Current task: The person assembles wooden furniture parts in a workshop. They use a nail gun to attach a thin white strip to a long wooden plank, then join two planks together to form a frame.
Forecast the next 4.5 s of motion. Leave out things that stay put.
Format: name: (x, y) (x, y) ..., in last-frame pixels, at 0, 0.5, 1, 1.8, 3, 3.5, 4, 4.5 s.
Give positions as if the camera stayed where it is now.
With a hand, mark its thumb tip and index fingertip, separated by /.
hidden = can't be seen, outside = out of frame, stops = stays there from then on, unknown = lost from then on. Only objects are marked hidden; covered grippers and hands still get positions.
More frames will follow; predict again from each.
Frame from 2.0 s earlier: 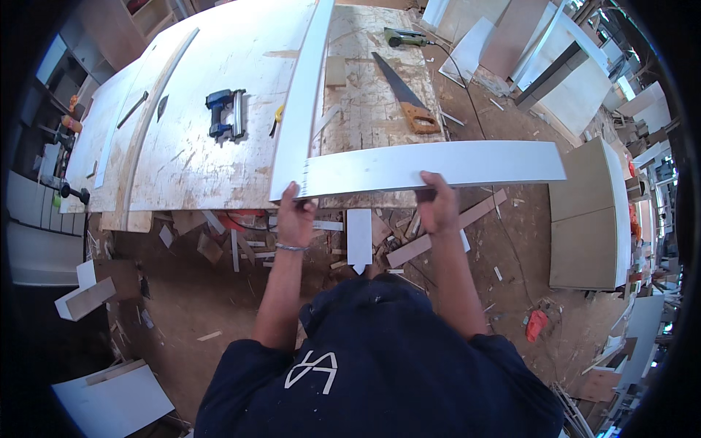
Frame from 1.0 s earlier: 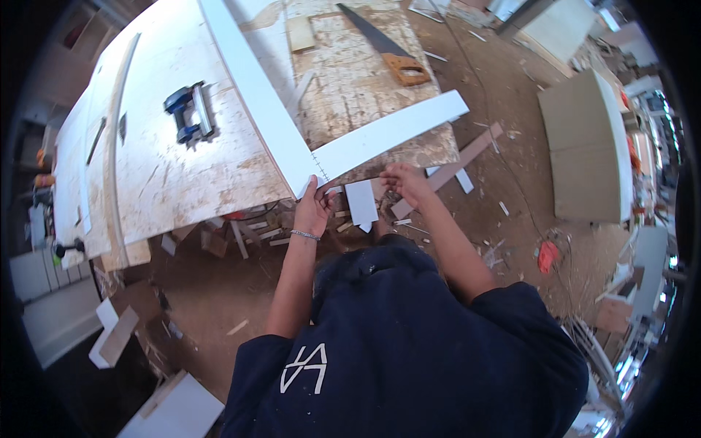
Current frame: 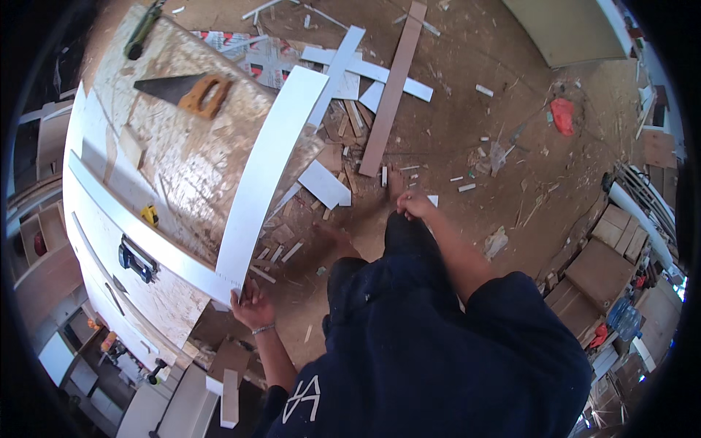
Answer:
L-shaped white and brown wooden frame: (186, 268) (224, 216) (215, 236) (200, 278) (187, 246) (194, 249) (205, 207) (188, 198)
long brown plywood plank: (393, 88) (393, 88) (391, 105) (420, 174) hidden hidden outside (133, 130)
left hand: (231, 291)/(241, 279) (220, 327)/(233, 309) (332, 259)/(326, 267) (374, 285)/(368, 258) (209, 256)/(205, 262) (229, 261)/(235, 250) (296, 210)/(301, 199) (311, 210)/(320, 191)
right hand: (399, 204)/(398, 205) (398, 126)/(402, 128) (378, 133)/(379, 137) (373, 216)/(350, 225) (592, 220)/(585, 185) (579, 159)/(557, 137) (448, 152)/(423, 152) (400, 213)/(398, 167)

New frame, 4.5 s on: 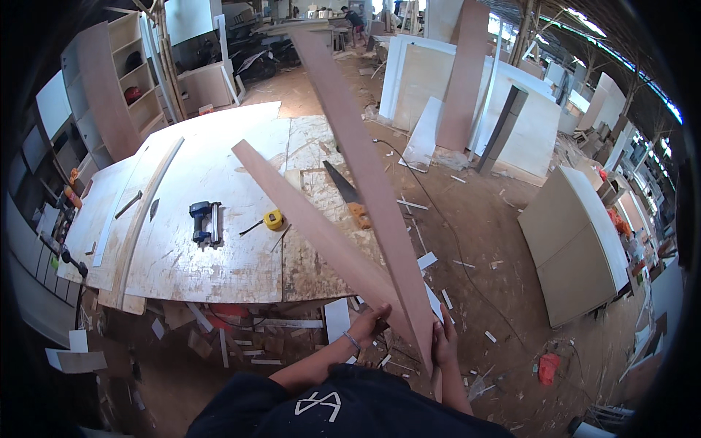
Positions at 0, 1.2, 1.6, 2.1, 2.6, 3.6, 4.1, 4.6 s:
L-shaped white and brown wooden frame: (329, 243) (345, 265) (296, 293) (304, 330) (320, 318) (336, 296) (337, 279) (369, 274)
long brown plywood plank: (376, 192) (444, 209) (436, 189) (353, 213) (339, 252) (430, 206) (440, 221) (439, 265)
left hand: (385, 305)/(390, 304) (315, 241)/(317, 237) (237, 294)/(244, 280) (250, 358)/(255, 347) (288, 364)/(291, 353) (327, 354)/(325, 349) (354, 341)/(322, 351) (354, 351)/(328, 343)
right hand: (436, 323)/(442, 306) (481, 370)/(479, 369) (479, 315)/(481, 304) (483, 263)/(489, 265) (388, 216)/(393, 214) (365, 256)/(354, 248) (368, 255)/(361, 243) (409, 245)/(402, 225)

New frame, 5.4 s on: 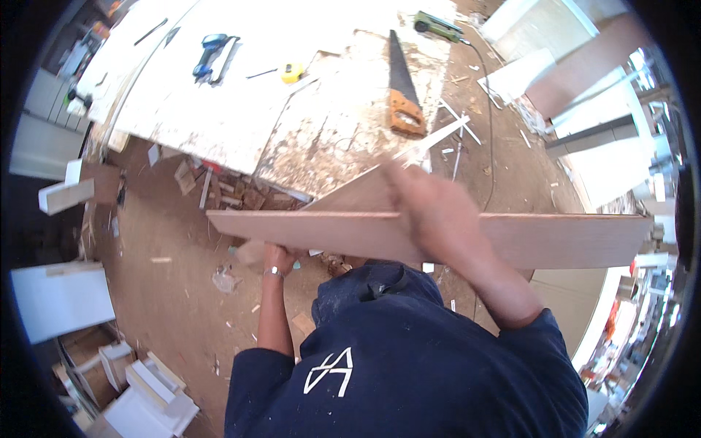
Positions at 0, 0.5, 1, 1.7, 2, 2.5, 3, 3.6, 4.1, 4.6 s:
L-shaped white and brown wooden frame: (350, 197) (324, 222) (350, 194) (376, 231) (376, 231) (331, 242) (349, 229) (358, 243) (354, 207) (332, 237)
long brown plywood plank: (411, 238) (476, 240) (479, 216) (344, 127) (386, 92) (417, 65) (428, 168) (458, 150) (459, 133) (451, 214)
left hand: (308, 251)/(296, 231) (305, 257)/(287, 236) (306, 258)/(299, 245) (231, 147)/(243, 117) (443, 123)/(425, 112) (425, 228)/(398, 163) (414, 217)/(398, 198) (432, 239)/(418, 196) (401, 212)/(376, 168) (379, 236)/(349, 240)
right hand: (408, 199)/(395, 164) (383, 220)/(375, 187) (379, 203)/(386, 168) (455, 87)/(460, 105) (473, 32)/(425, 28) (462, 66)/(443, 74) (475, 156)/(479, 158) (494, 166)/(486, 168) (502, 150)/(494, 151) (473, 182)/(471, 176)

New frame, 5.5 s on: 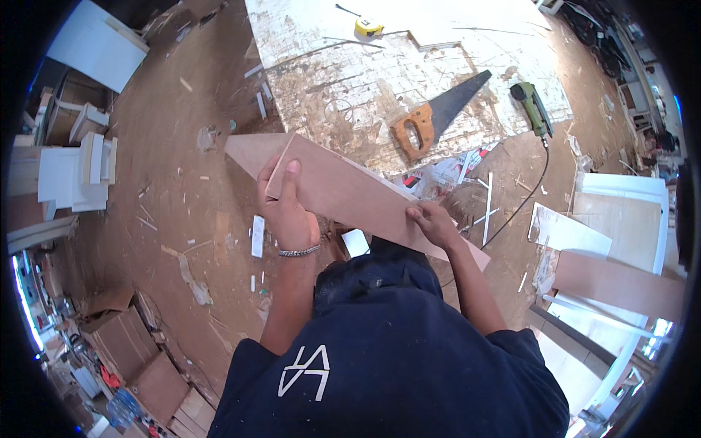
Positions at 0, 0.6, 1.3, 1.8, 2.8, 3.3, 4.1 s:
L-shaped white and brown wooden frame: (265, 153) (264, 158) (270, 161) (267, 162) (269, 168) (274, 162) (278, 172)
long brown plywood plank: (367, 203) (373, 196) (350, 192) (367, 185) (340, 193) (363, 197) (367, 214)
left hand: (292, 164)/(280, 156) (291, 169)/(279, 167) (300, 177)/(282, 166) (303, 186)/(274, 169) (305, 189)/(292, 164) (291, 188)/(286, 167) (283, 190)/(273, 168)
right hand: (408, 212)/(421, 216) (395, 227)/(415, 185) (330, 219)/(342, 149) (310, 219)/(319, 152) (314, 218)/(328, 156) (327, 232)/(345, 161) (394, 251)/(407, 204)

